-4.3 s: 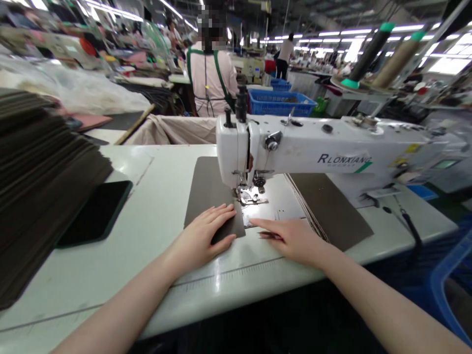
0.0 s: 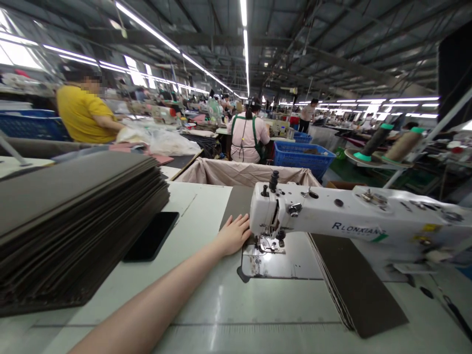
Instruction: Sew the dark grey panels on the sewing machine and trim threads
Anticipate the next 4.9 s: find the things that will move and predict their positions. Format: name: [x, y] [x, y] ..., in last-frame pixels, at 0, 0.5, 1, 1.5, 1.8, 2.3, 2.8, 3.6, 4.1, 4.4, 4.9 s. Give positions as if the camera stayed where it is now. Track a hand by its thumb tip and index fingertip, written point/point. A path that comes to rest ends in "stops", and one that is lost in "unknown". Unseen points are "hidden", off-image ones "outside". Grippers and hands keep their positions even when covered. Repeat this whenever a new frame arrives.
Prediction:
dark grey fabric panel: [238, 207] [224, 204] [217, 212] [216, 212] [215, 213] [216, 213] [210, 213] hidden outside [256, 339] [254, 329]
small thread snips: hidden hidden hidden [235, 257] [235, 248] [235, 248] [246, 278] hidden outside outside outside
left hand: [251, 231]/[254, 221] [237, 223]/[235, 210] [229, 239]/[231, 228] [216, 239]/[227, 228] [216, 239]/[226, 230] [215, 240]/[226, 232] [204, 230]/[211, 230] outside outside outside outside

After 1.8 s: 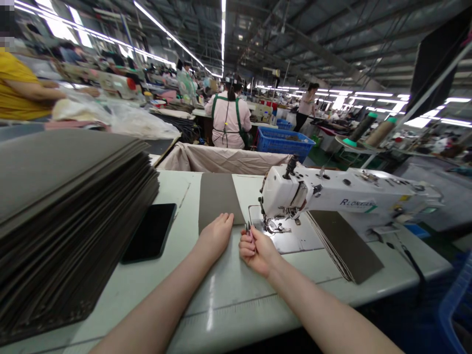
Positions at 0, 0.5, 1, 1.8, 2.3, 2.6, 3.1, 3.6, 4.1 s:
dark grey fabric panel: [220, 201] [220, 200] [224, 200] hidden outside [286, 303] [281, 296] stops
small thread snips: [249, 232] [249, 232] [276, 255] outside outside [324, 350] outside outside [309, 349]
left hand: [225, 226]/[233, 216] [224, 227]/[233, 218] [221, 217]/[225, 216] outside outside [224, 352]/[243, 331] outside/[288, 350] outside outside
right hand: [251, 228]/[246, 231] [250, 228]/[248, 233] [269, 259]/[265, 265] outside outside [330, 345]/[310, 329] outside outside outside/[302, 346]

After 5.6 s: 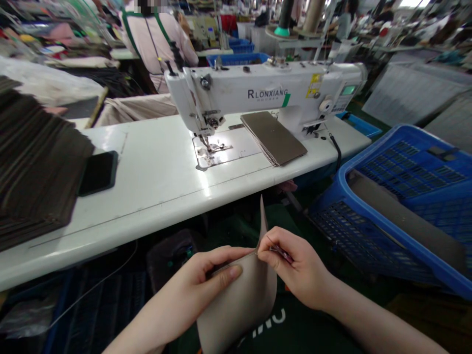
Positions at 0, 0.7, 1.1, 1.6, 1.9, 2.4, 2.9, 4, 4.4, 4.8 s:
dark grey fabric panel: [247, 290] [245, 288] [246, 291] [246, 287] [241, 294] [238, 271] [240, 269] [230, 263] [226, 263] [238, 279]
small thread snips: [282, 254] [280, 246] [264, 252] [279, 234] [271, 247] [281, 233] [281, 231] [278, 231] [272, 228] [241, 240]
left hand: [242, 267]/[252, 247] [239, 266]/[247, 250] [242, 265]/[249, 253] [243, 265]/[250, 253] [241, 260]/[246, 242] [230, 245]/[231, 239] [232, 238]/[236, 230] [215, 236]/[225, 230] [223, 242]/[232, 235] [242, 250]/[250, 249]
right hand: [262, 255]/[265, 260] [270, 253]/[277, 252] [264, 263]/[269, 259] [276, 241]/[273, 241] [262, 255]/[258, 244] [267, 236]/[268, 237] [267, 234]/[268, 235] [263, 235]/[264, 237] [259, 239]/[260, 223] [247, 247]/[248, 235]

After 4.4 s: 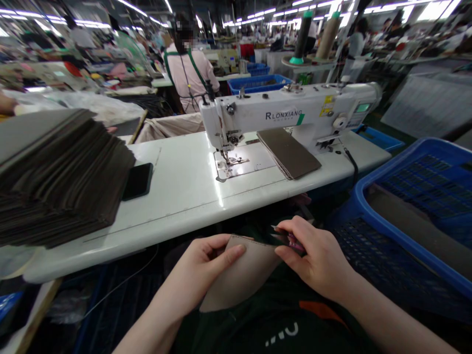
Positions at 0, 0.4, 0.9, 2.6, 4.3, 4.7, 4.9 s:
dark grey fabric panel: [245, 269] [253, 285] [252, 289] [159, 168] hidden [35, 152] [36, 152]
small thread snips: [288, 239] [259, 248] [258, 247] [280, 218] hidden hidden [277, 207]
left hand: [243, 249]/[250, 243] [260, 258]/[267, 258] [263, 263]/[270, 252] [189, 207]/[195, 194] unknown
right hand: [276, 249]/[277, 234] [265, 255]/[265, 245] [262, 254]/[264, 246] [278, 226]/[277, 226] unknown

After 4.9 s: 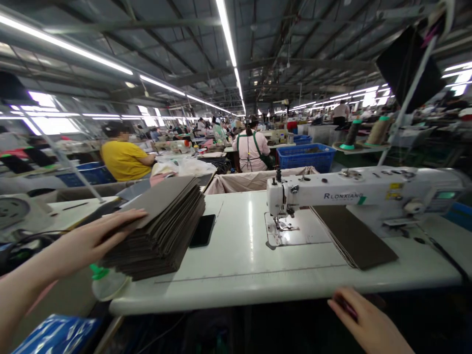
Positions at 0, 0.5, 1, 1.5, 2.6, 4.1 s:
small thread snips: [347, 307] [364, 261] [320, 252] [287, 245] [300, 218] hidden
dark grey fabric panel: [355, 235] [356, 229] [293, 281] [267, 266] [266, 255] [267, 256]
left hand: [133, 226]/[144, 212] [237, 292]/[254, 276] [299, 295]/[311, 271] [272, 249]/[276, 233] [274, 241]/[277, 228] [274, 241]/[276, 228]
right hand: [335, 300]/[335, 305] [378, 264]/[358, 253] [279, 337]/[276, 336] [290, 247]/[278, 236] [301, 221]/[297, 215] [294, 211]/[292, 223]

